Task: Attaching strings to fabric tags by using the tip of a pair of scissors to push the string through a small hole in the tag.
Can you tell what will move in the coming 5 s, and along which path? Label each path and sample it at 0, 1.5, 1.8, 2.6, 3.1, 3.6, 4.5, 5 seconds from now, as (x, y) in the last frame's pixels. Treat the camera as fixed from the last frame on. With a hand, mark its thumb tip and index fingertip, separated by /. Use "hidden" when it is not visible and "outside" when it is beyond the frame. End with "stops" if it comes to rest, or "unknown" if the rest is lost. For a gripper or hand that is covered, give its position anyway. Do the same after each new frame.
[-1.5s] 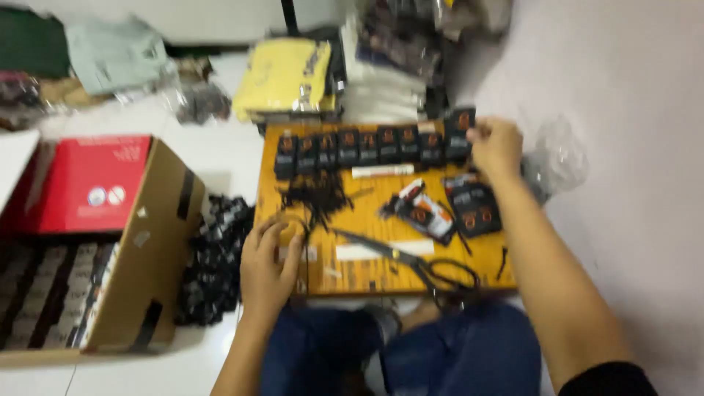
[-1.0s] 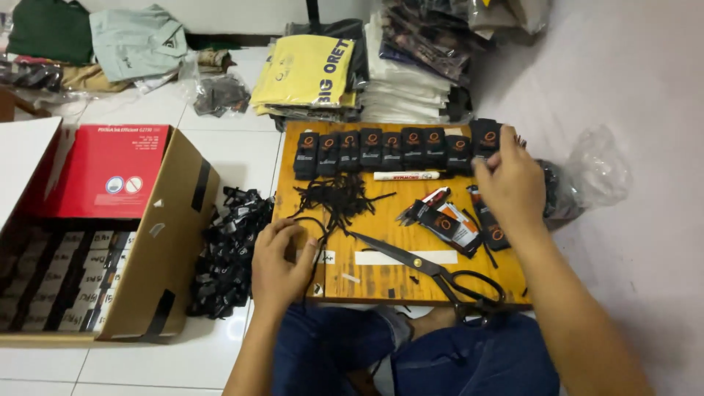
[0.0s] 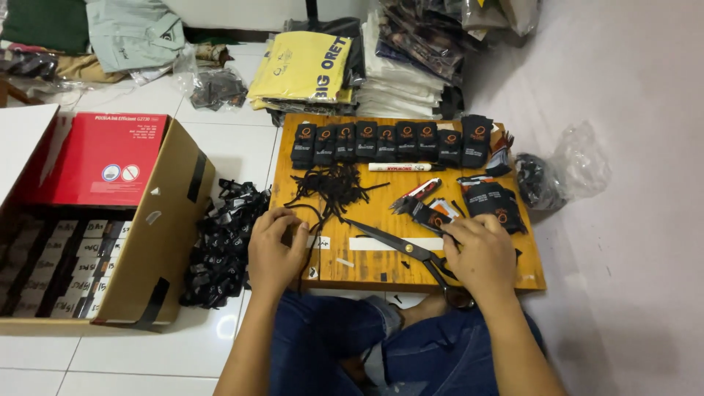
pile of loose fabric tags: (440, 216) (418, 235) (437, 222) (446, 210) (458, 202) stops
black fabric tag with orange logo: hidden hidden hidden (402, 216) (414, 233) (424, 239) (428, 243) (431, 246)
left hand: (306, 224)/(300, 222) (420, 249)/(419, 227) (435, 249)/(439, 236) (405, 213)/(413, 202) (409, 236)/(415, 232) (416, 227)/(427, 221) (413, 238)/(421, 230) (420, 242)/(425, 236)
right hand: (443, 235)/(444, 227) (417, 241)/(414, 222) (444, 210)/(447, 190) (450, 237)/(448, 232) (444, 251)/(445, 243) (437, 239)/(436, 222) (436, 241)/(437, 227) (434, 240)/(439, 233)

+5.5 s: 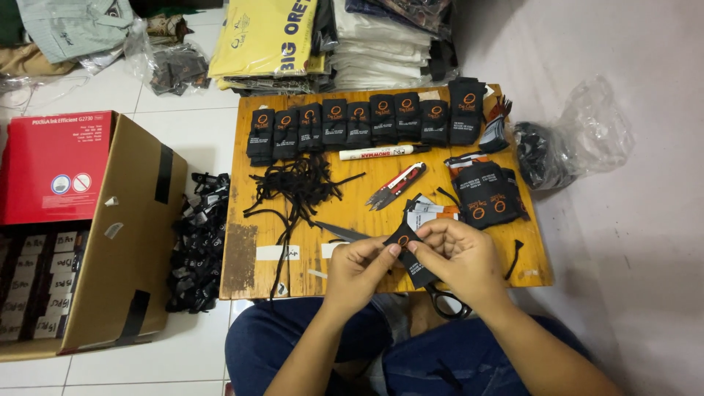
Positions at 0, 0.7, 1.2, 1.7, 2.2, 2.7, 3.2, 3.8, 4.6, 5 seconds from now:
black fabric tag with orange logo: (410, 252) (393, 248) (395, 248) (396, 249) (395, 249) (395, 252) (399, 258) (398, 253) (412, 257) (413, 258)
black fabric tag with orange logo: hidden hidden hidden (443, 236) (459, 230) (416, 229) (411, 238) (447, 264) (414, 259) hidden
left hand: (400, 249)/(406, 243) (379, 236)/(384, 233) (381, 237)/(387, 231) (383, 238)/(391, 233) (382, 238)/(388, 233) (383, 240)/(389, 233) (389, 243)/(394, 240) (388, 243)/(395, 239) (394, 250)/(402, 242) (396, 256)/(401, 244)
right hand: (415, 247)/(418, 233) (410, 260)/(406, 259) (434, 234)/(431, 222) (444, 238)/(443, 235) (472, 210)/(461, 208) (428, 247)/(425, 218) (417, 231)/(396, 235) (429, 271)/(445, 273) (412, 242)/(416, 232) (413, 241)/(416, 232)

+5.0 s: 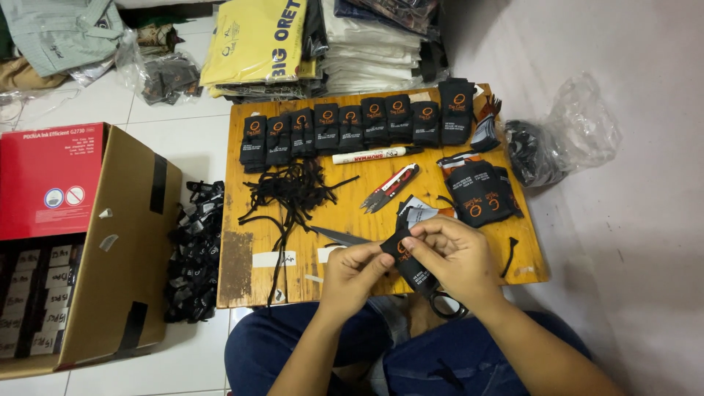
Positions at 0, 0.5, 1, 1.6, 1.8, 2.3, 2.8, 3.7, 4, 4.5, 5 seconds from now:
black fabric tag with orange logo: (409, 259) (401, 255) (382, 244) (390, 245) (391, 246) (389, 246) (388, 243) (400, 251) (391, 253) (375, 247) (383, 249)
black fabric tag with orange logo: hidden hidden hidden (445, 206) (465, 212) (404, 258) (406, 259) hidden hidden hidden hidden
left hand: (392, 258)/(397, 245) (394, 251)/(397, 242) (361, 238)/(366, 234) (376, 237)/(381, 231) (379, 238)/(384, 234) (389, 246)/(392, 239) (385, 247)/(391, 239) (389, 252)/(393, 239) (375, 242)/(382, 237) (352, 237)/(359, 237) (369, 233)/(375, 231)
right hand: (408, 242)/(411, 233) (400, 254)/(409, 225) (438, 217)/(430, 198) (470, 200)/(449, 194) (492, 205)/(468, 202) (411, 260)/(401, 256) (404, 254)/(399, 240) (399, 253)/(393, 239) (396, 259)/(396, 213) (428, 230)/(420, 210) (437, 228)/(434, 230)

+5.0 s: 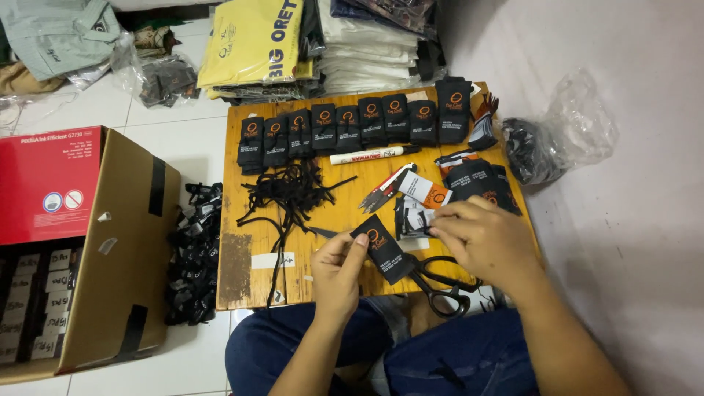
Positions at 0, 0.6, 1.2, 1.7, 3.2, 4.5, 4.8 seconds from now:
black fabric tag with orange logo: (383, 249) (392, 248) (386, 243) (385, 244) (398, 253) (386, 248) (388, 247)
black fabric tag with orange logo: (431, 228) (438, 219) (400, 258) (397, 257) hidden hidden hidden
black fabric tag with orange logo: hidden hidden hidden hidden hidden (443, 223) (463, 222)
left hand: (369, 233)/(375, 231) (378, 239)/(382, 233) (382, 243)/(385, 234) (384, 248)/(391, 238) (378, 244)/(386, 235) (378, 236)/(378, 226) (378, 236)/(378, 224)
right hand: (437, 227)/(434, 229) (441, 233)/(455, 184) (407, 245)/(407, 238) (404, 254)/(406, 253) (412, 252)/(387, 247) (449, 227)/(441, 214) (449, 229)/(448, 214)

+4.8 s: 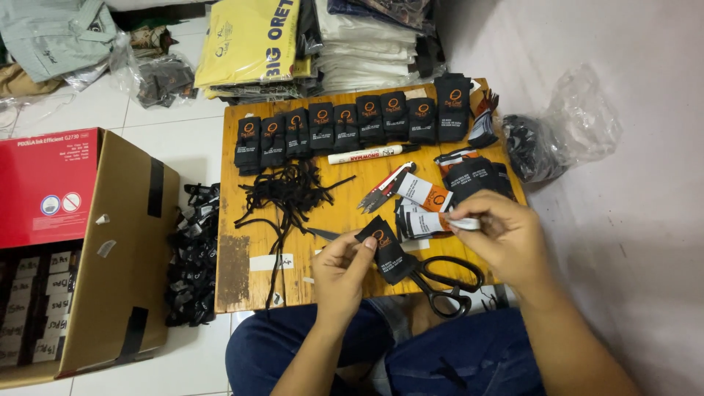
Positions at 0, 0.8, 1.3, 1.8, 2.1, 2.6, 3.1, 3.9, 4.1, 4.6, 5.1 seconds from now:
black fabric tag with orange logo: (463, 223) (415, 247) (404, 255) hidden hidden hidden hidden hidden hidden hidden hidden
black fabric tag with orange logo: hidden hidden hidden hidden hidden hidden (427, 225) (412, 252) (397, 262) (397, 261) hidden
left hand: (378, 238)/(378, 226) (388, 245)/(388, 232) (385, 245)/(388, 229) (383, 248)/(384, 233) (378, 249)/(382, 236) (360, 238)/(366, 231) (366, 235)/(371, 231) (377, 243)/(381, 237) stops
right hand: (450, 230)/(448, 215) (394, 248)/(400, 231) (397, 252)/(404, 235) (396, 252)/(391, 236) (397, 253)/(390, 235) (400, 262)/(413, 243) (441, 233)/(433, 231) (412, 255)/(423, 245) (404, 261)/(412, 241) (397, 260)/(390, 241) (392, 258)/(385, 239)

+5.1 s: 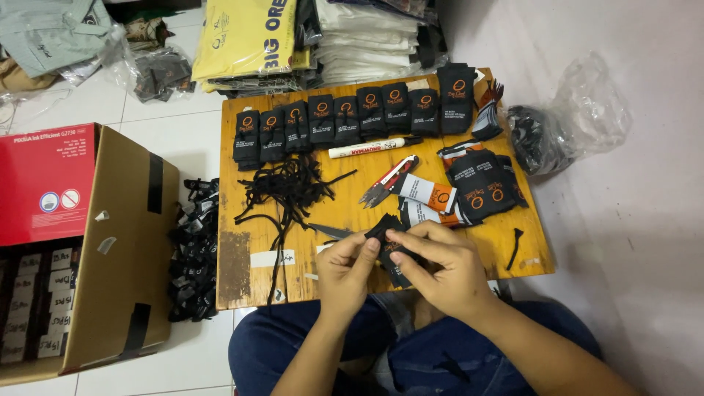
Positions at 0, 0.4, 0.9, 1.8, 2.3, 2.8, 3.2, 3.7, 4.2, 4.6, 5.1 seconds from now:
black fabric tag with orange logo: (395, 249) (379, 249) (376, 246) (379, 247) (382, 247) (381, 238) (376, 233) (390, 244) (379, 249) (367, 248) (367, 246)
black fabric tag with orange logo: hidden hidden (427, 203) (468, 204) (426, 231) (404, 253) (397, 251) hidden hidden hidden hidden
left hand: (378, 237)/(386, 229) (363, 239)/(365, 231) (365, 231)/(365, 220) (369, 232)/(370, 223) (373, 233)/(375, 223) (378, 236)/(380, 223) (372, 233)/(378, 222) (369, 239)/(373, 227) (375, 234)/(375, 219) (349, 233)/(365, 222) (351, 236)/(364, 234)
right hand: (394, 253)/(387, 233) (397, 257)/(387, 246) (442, 227)/(430, 227) (478, 206)/(482, 192) (430, 240)/(433, 193) (397, 252)/(397, 230) (396, 257)/(393, 235) (391, 257)/(386, 230) (401, 258)/(391, 246) (383, 258)/(384, 252) (378, 261)/(397, 276)

